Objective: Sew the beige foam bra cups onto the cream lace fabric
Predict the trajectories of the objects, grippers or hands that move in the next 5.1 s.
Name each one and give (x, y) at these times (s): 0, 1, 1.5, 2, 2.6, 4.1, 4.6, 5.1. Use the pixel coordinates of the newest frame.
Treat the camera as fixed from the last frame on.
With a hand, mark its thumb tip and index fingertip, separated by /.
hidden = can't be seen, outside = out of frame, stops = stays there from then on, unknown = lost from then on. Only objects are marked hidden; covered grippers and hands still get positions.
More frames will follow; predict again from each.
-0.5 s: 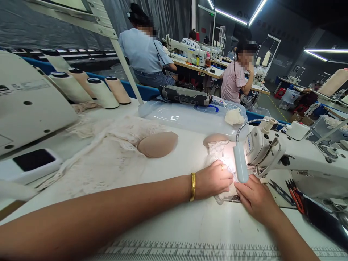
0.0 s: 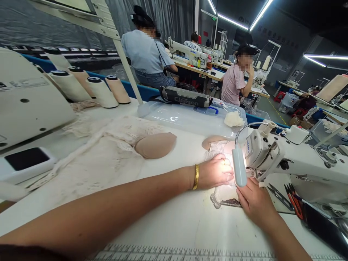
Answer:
beige foam bra cup with cream lace: (228, 171) (223, 168) (212, 188) (194, 222) (216, 214) hidden (233, 203) (232, 205)
left hand: (228, 180)/(229, 183) (218, 173)/(222, 179) unknown
right hand: (240, 190)/(236, 193) (231, 192)/(228, 186) unknown

